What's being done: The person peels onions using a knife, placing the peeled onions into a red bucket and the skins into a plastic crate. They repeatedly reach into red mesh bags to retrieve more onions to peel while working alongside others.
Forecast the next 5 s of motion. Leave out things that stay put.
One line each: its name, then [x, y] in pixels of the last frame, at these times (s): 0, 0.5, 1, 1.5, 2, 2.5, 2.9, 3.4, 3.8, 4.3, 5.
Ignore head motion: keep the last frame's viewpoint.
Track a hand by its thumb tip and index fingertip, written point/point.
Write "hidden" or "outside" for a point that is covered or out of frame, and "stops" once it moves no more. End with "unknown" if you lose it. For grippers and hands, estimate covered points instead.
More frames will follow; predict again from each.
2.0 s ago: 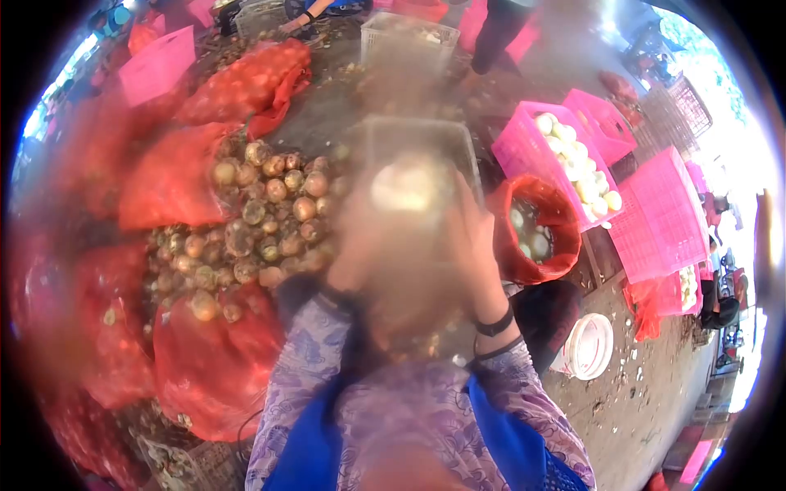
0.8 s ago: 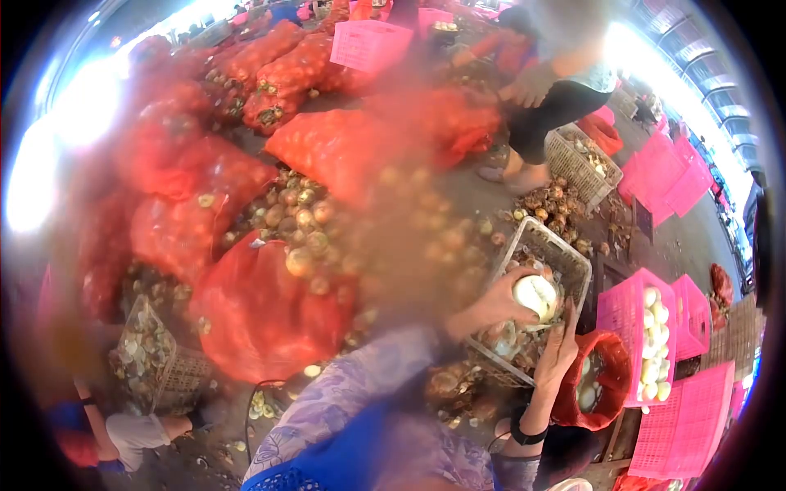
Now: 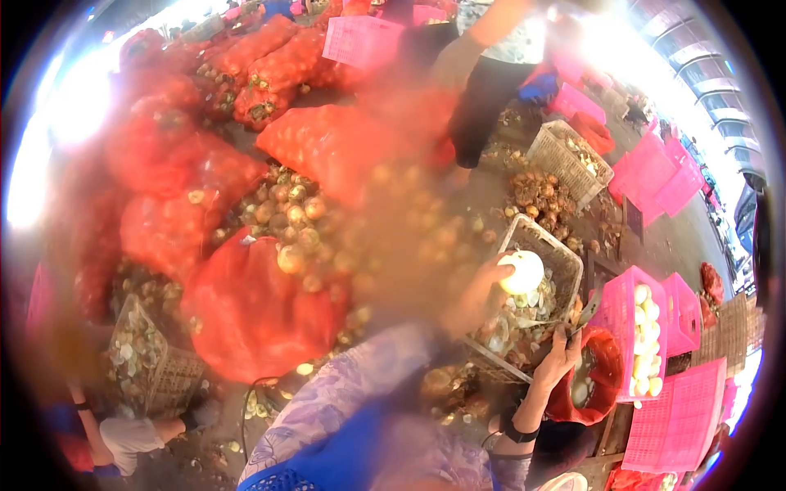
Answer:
peeled white onion: [521, 271] [522, 263] [518, 272] [520, 275] [524, 271] [532, 282] [533, 283] [529, 285] [535, 295] [523, 289] [525, 263]
peeling knife: [585, 314] [547, 292] [567, 299] [563, 308] [556, 310] [551, 312] [553, 307] [554, 308] [555, 309] [555, 310] [547, 318]
left hand: [515, 271]/[520, 257] [526, 263]/[542, 268] [514, 276]/[520, 250] [517, 276]/[522, 253] [518, 288]/[516, 247] [533, 305]/[536, 254] [532, 308]/[540, 262] [532, 308]/[538, 259] [540, 321]/[549, 252] [515, 309]/[528, 248] [527, 267]/[545, 261]
right hand: [560, 323]/[563, 314] [534, 318]/[556, 286] [560, 308]/[558, 295] [560, 318]/[543, 325] [548, 331]/[549, 319] [541, 340]/[558, 304] [544, 332]/[562, 294] [554, 328]/[571, 302] [541, 328]/[551, 299] [553, 325]/[563, 308] [540, 343]/[543, 332]

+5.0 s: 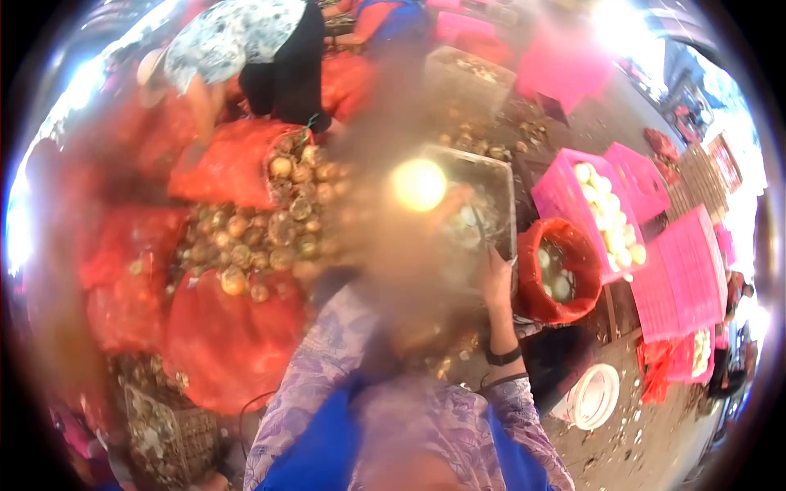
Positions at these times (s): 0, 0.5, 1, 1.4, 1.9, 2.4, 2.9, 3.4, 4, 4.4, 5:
peeled white onion: [419, 184] [475, 202] [597, 272] hidden hidden hidden hidden hidden hidden hidden hidden
large yellow onion: [233, 281] [233, 281] [233, 281] [233, 281] [232, 280] [259, 262] [337, 215] [481, 235] [443, 202] [445, 209] [453, 203]
peeling knife: [480, 228] [487, 242] [494, 254] [498, 262] [494, 276] [491, 263] [484, 200] [512, 234] [481, 227] [485, 231] [475, 238]
left hand: [421, 186]/[440, 174] [451, 189]/[481, 188] [594, 277]/[599, 255] [305, 209]/[306, 203] [228, 263]/[221, 265] [249, 267]/[234, 265] [319, 197]/[344, 190] [477, 206]/[485, 207] [443, 180]/[466, 181] [453, 207]/[451, 184] [457, 208]/[465, 191]
right hand: [484, 255]/[484, 244] [479, 281]/[478, 270] [483, 292]/[485, 277] [482, 279]/[485, 271] [481, 282]/[486, 275] [476, 282]/[482, 268] [456, 231]/[462, 211] [483, 242]/[510, 222] [491, 254]/[489, 240] [498, 256]/[493, 245] [468, 279]/[469, 268]

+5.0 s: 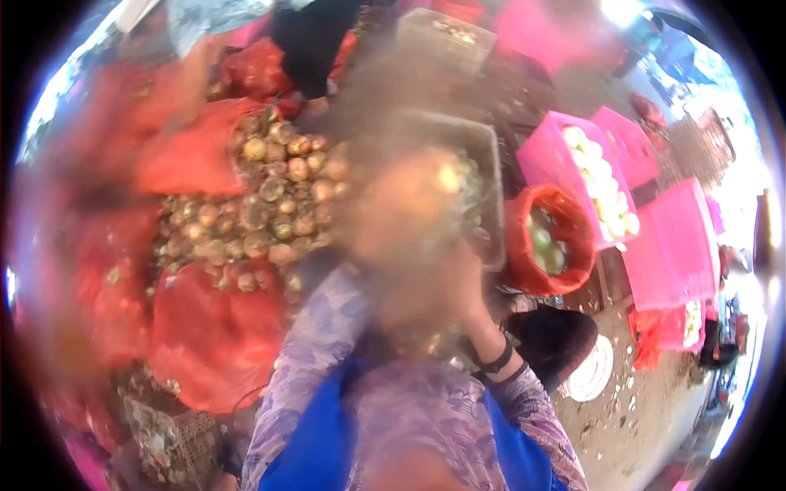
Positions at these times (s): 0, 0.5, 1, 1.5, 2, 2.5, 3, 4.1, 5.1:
large yellow onion: [435, 179] [415, 195] [420, 200] [424, 192] [427, 194] [455, 195] [420, 168] [418, 180] [421, 173]
peeling knife: [462, 215] [453, 219] [455, 209] [474, 182] [459, 212] [533, 177] [520, 176] [493, 183] hidden
left hand: [440, 185]/[448, 165] [426, 188]/[427, 162] [441, 198]/[432, 164] [443, 192]/[440, 177] [440, 200]/[443, 168] [458, 203]/[461, 159] [420, 176]/[421, 148] [417, 186]/[431, 166] [424, 180]/[423, 165]
right hand: [455, 257]/[455, 245] [440, 243]/[436, 247] [464, 237]/[455, 244] [436, 215]/[449, 201] [433, 226]/[436, 218] [486, 188]/[492, 181] [480, 200]/[491, 197] [474, 198]/[485, 176] [440, 218]/[446, 198]

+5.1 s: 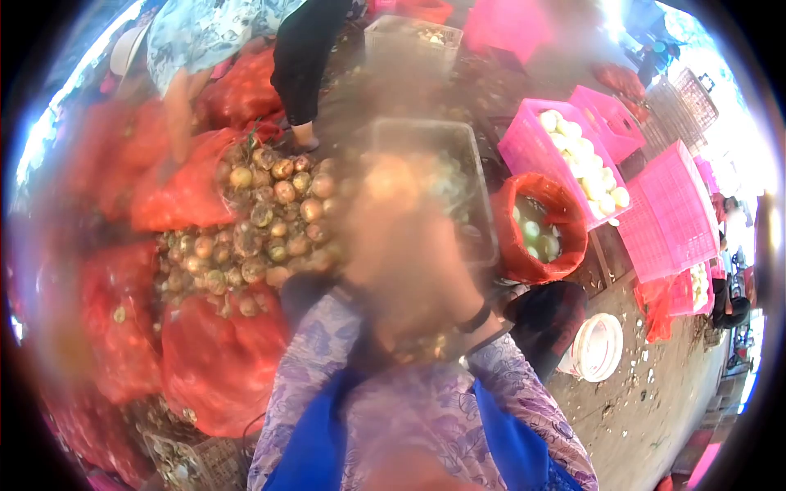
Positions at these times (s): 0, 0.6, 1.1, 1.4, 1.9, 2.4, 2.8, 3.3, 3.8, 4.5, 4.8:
large yellow onion: [393, 182] [406, 201] [377, 188] [358, 179] [384, 178] [392, 183] [405, 185] [409, 194] stops
peeling knife: hidden hidden [440, 216] [461, 203] [434, 201] [448, 224] [457, 191] [458, 184] [458, 177] hidden hidden
left hand: [398, 188]/[396, 173] [406, 198]/[415, 184] [377, 185]/[389, 171] [374, 197]/[367, 168] [405, 186]/[370, 147] [401, 200]/[384, 164] [387, 198]/[404, 179] [403, 203]/[421, 186] [410, 208]/[414, 181] [405, 204]/[414, 184] [396, 210]/[405, 187]
right hand: [422, 222]/[426, 201] [439, 219]/[442, 197] [449, 230]/[453, 209] [457, 216]/[458, 201] [450, 228]/[431, 194] [470, 247]/[458, 218] [453, 229]/[454, 187] [437, 218]/[426, 178] [471, 205]/[472, 172] [440, 216]/[433, 186] [439, 209]/[437, 184]

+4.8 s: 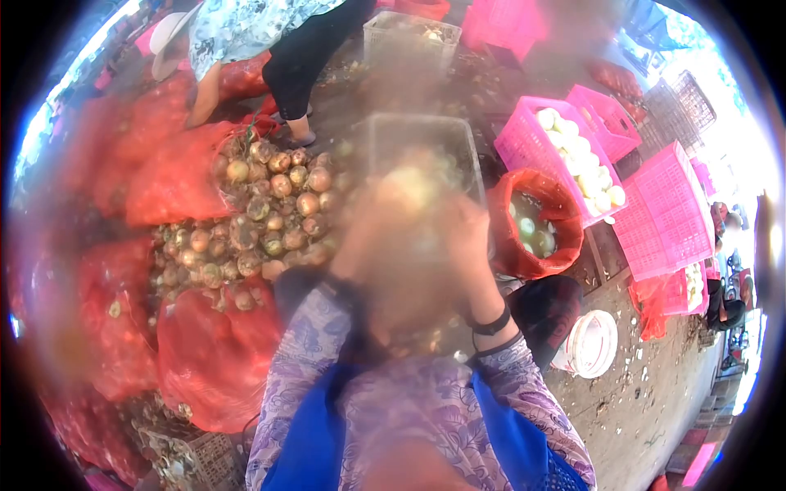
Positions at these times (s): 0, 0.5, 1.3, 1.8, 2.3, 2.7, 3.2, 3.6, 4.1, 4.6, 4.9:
large yellow onion: [405, 190] [404, 196] [397, 196] [394, 203] [392, 214] [398, 203] [396, 210] [412, 219] [407, 214] [410, 204] [397, 207]
peeling knife: hidden hidden hidden [415, 187] [437, 171] [464, 158] [438, 185] [445, 170] [465, 170] [453, 181] [482, 161]
left hand: [395, 203]/[403, 180] [395, 212]/[390, 179] [392, 212]/[397, 187] [389, 215]/[388, 189] [394, 232]/[392, 186] [398, 226]/[386, 173] [404, 218]/[399, 177] [409, 230]/[414, 185] [409, 222]/[401, 167] [410, 204]/[404, 182] [398, 207]/[404, 181]
right hand: [437, 203]/[436, 178] [440, 192]/[438, 174] [431, 219]/[420, 191] [428, 198]/[425, 179] [430, 181]/[429, 170] [425, 179]/[427, 171] [421, 191]/[432, 182] [428, 174]/[440, 172] [437, 188]/[437, 180] [426, 191]/[436, 182] [433, 188]/[437, 179]

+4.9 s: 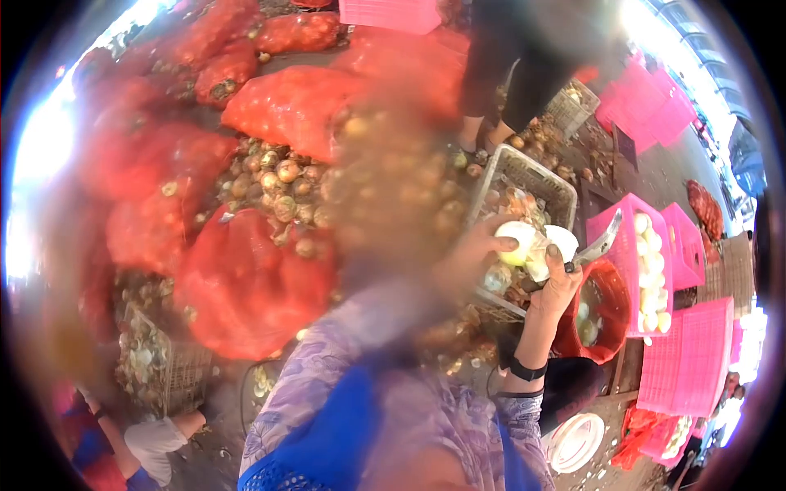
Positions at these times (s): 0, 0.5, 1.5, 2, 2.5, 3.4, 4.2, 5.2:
large yellow onion: [515, 243] [515, 258] [522, 226] [522, 228] [530, 243] [523, 233] [521, 241] [526, 231]
peeling knife: [598, 242] [605, 248] [587, 227] hidden hidden hidden hidden hidden
left hand: [519, 245]/[528, 224] [529, 263]/[538, 248] [526, 228]/[531, 203] [534, 254]/[535, 207] [533, 266]/[541, 215] [519, 247]/[526, 209] [513, 237]/[527, 222] [530, 250]/[536, 180]
right hand: [552, 244]/[555, 237] [557, 254]/[560, 244] [583, 235]/[598, 214] [543, 266]/[557, 220] [557, 251]/[560, 231] [556, 252]/[563, 234] [552, 232]/[555, 229] [553, 254]/[556, 235]

